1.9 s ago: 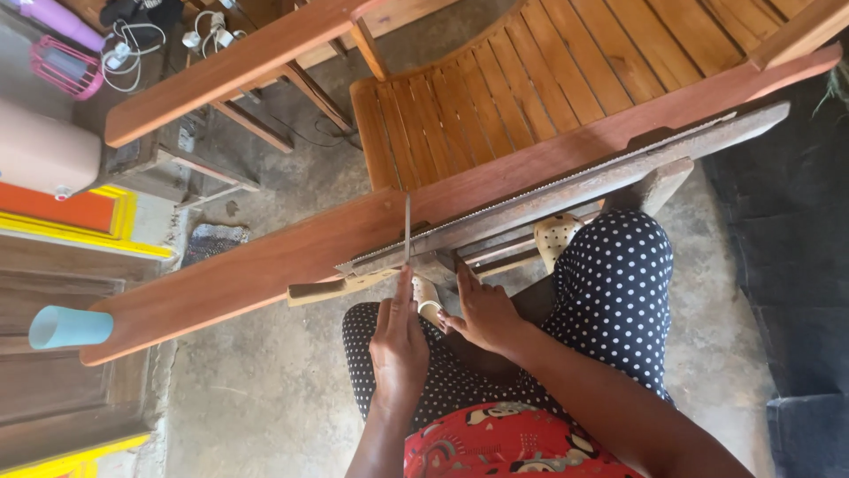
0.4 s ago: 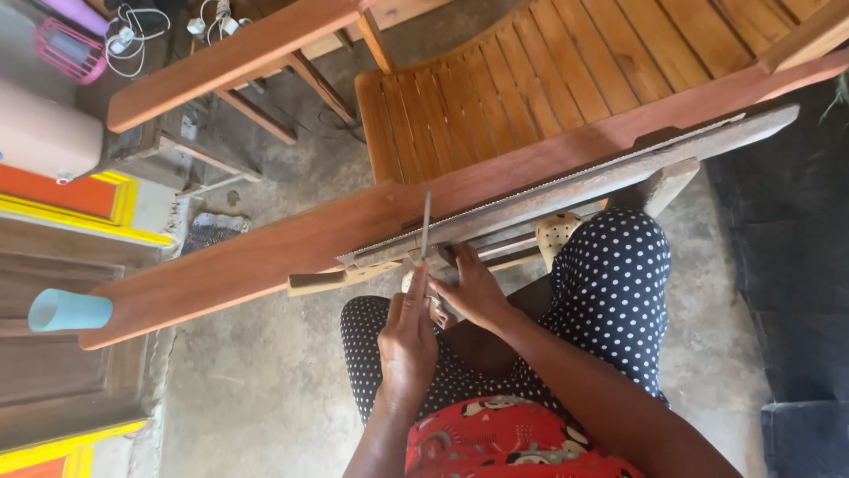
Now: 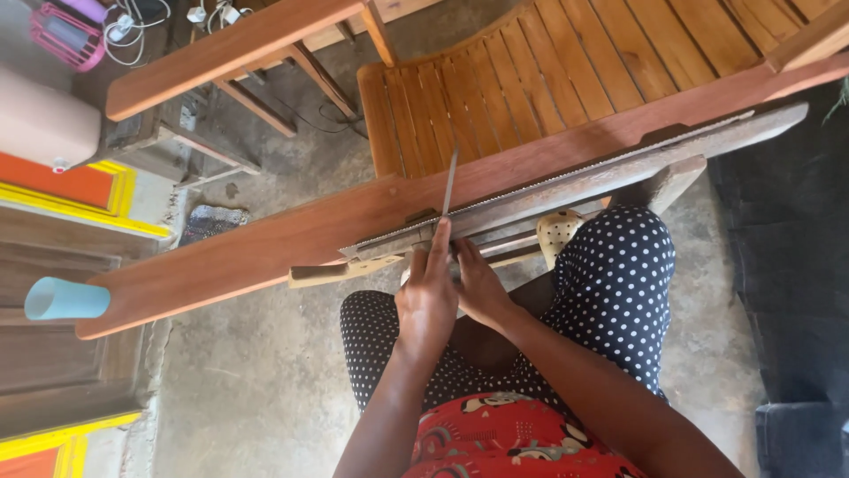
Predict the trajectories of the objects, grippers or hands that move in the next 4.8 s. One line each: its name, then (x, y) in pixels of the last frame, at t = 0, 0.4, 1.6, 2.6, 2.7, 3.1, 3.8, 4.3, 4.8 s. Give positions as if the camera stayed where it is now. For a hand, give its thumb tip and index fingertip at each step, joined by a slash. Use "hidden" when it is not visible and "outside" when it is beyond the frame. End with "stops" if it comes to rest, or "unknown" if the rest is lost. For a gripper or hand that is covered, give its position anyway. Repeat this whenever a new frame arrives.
metal file with wooden handle: (444, 214) (448, 248) (451, 213) (456, 241) (459, 231) (463, 227) (471, 221) (484, 200) (473, 240)
left hand: (439, 269)/(440, 224) (443, 295)/(443, 256) (448, 262)/(449, 223) (442, 293)/(451, 250) (444, 284)/(453, 239) (455, 275)/(457, 236) (466, 269)/(469, 228) (468, 252)/(476, 210) (462, 287)/(466, 248)
right hand: (439, 280)/(454, 240) (442, 285)/(449, 241) (437, 284)/(449, 241) (436, 287)/(447, 248) (435, 288)/(446, 253) (435, 290)/(444, 254) (431, 290)/(442, 269) (432, 296)/(442, 281) (431, 291)/(439, 264)

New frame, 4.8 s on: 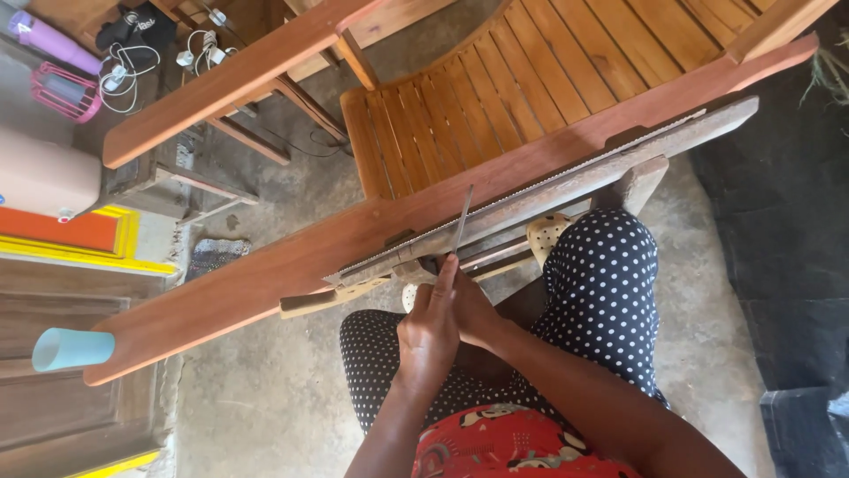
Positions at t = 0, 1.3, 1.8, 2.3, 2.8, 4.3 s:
metal file with wooden handle: (455, 248) (475, 250) (466, 225) (487, 259) (663, 198) (665, 180)
left hand: (450, 295)/(448, 257) (470, 303)/(460, 258) (462, 283)/(449, 231) (485, 325)/(457, 277) (465, 352)/(457, 322) (481, 346)/(473, 322)
right hand: (423, 302)/(429, 274) (435, 301)/(440, 249) (472, 284)/(470, 262) (493, 281)/(475, 269) (651, 228)/(668, 185) (644, 218)/(678, 182)

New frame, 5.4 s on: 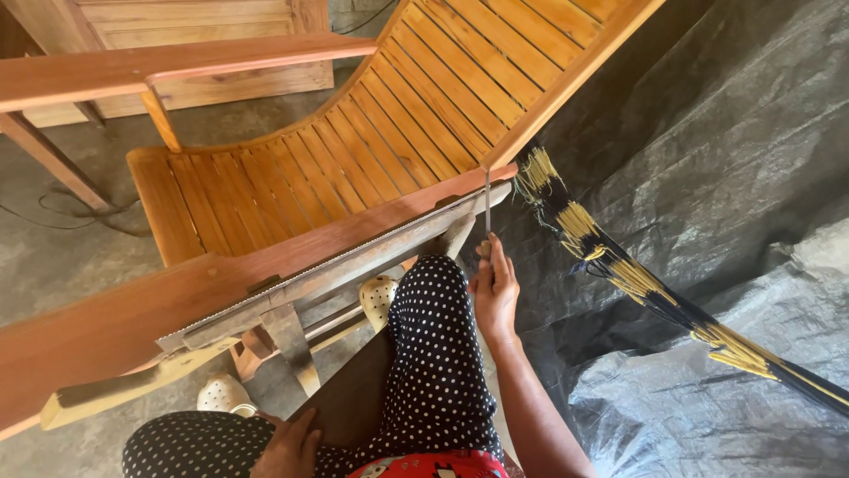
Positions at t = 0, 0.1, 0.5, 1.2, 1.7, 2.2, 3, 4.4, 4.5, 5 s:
metal file with wooden handle: (488, 231) (485, 232) (483, 215) (474, 241) (481, 239) (479, 191) (474, 201) (465, 214) (466, 235) (456, 200)
right hand: (485, 261)/(492, 234) (483, 262)/(489, 235) (479, 241)/(487, 216) (473, 270)/(478, 242) (474, 272)/(482, 242) (479, 224)/(483, 195) (473, 233)/(477, 206) (466, 248)/(468, 219) (466, 271)/(469, 242) (460, 233)/(462, 206)

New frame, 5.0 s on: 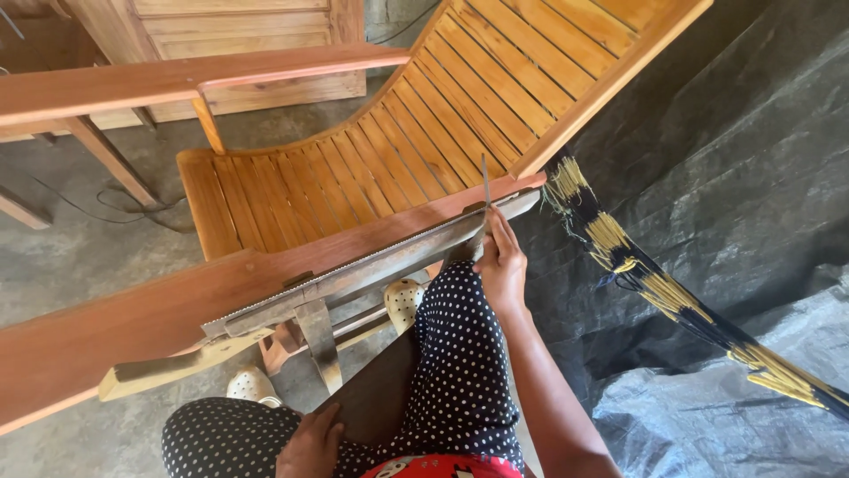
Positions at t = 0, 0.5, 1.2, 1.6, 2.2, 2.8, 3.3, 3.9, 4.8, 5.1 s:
metal file with wooden handle: (488, 207) (487, 246) (480, 245) (483, 243) (471, 232) (462, 244) (473, 256) stops
right hand: (491, 239)/(494, 212) (486, 275)/(490, 246) (477, 276)/(481, 246) (485, 277)/(487, 247) (472, 262)/(474, 232) (463, 276)/(464, 244) (474, 288)/(476, 259) stops

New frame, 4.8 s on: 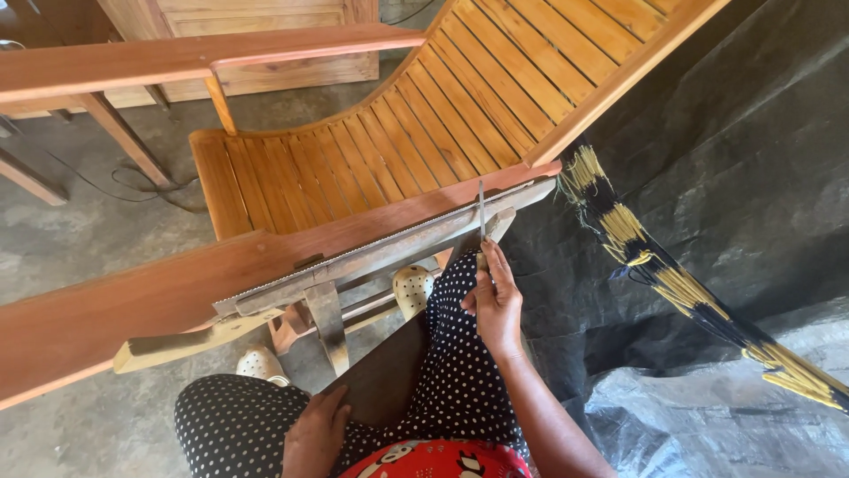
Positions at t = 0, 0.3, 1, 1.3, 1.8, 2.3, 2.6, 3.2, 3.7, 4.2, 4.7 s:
metal file with wooden handle: (483, 239) (483, 237) (467, 251) (464, 213) (473, 234) (466, 251) (457, 222) (462, 253) (456, 255) (453, 226) (445, 239)
right hand: (482, 272)/(486, 243) (485, 267)/(488, 239) (470, 284)/(473, 253) (466, 246)/(468, 217) (475, 265)/(476, 235) (470, 283)/(472, 251) (461, 252)/(463, 224) (466, 286)/(467, 255) (461, 289)/(463, 256) (456, 259)/(457, 229) (447, 269)/(448, 239)

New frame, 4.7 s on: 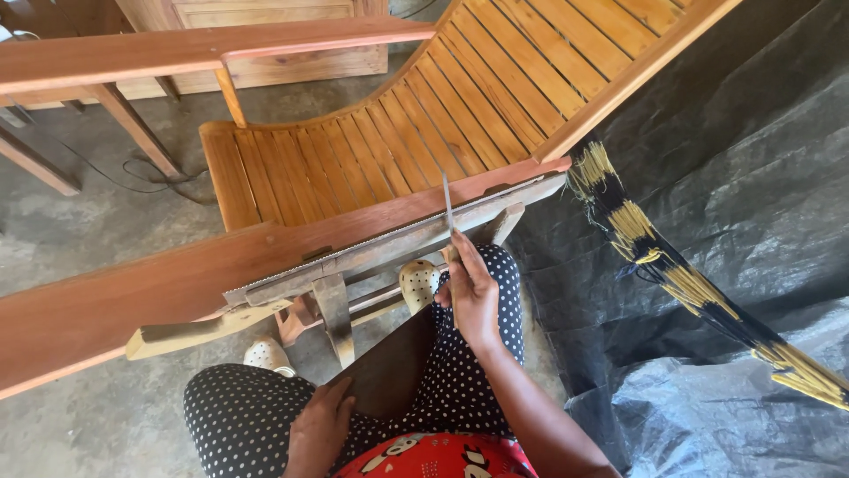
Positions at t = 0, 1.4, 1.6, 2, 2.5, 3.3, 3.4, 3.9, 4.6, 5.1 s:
metal file with wooden handle: (452, 234) (453, 261) (452, 255) (454, 252) (429, 262) (416, 268) (417, 269) (417, 272) (424, 268) (425, 260)
left hand: (351, 399)/(348, 378) (351, 401)/(349, 381) (352, 400)/(349, 380) (364, 383)/(359, 357) (431, 327)/(417, 275) (406, 316)/(407, 271) (406, 318)/(408, 272) (405, 333)/(415, 277) (420, 316)/(417, 269) (414, 320)/(418, 263)
right hand: (454, 264)/(456, 234) (458, 290)/(459, 260) (457, 281)/(457, 251) (459, 275)/(465, 245) (433, 291)/(434, 256) (455, 232)/(436, 216) stops

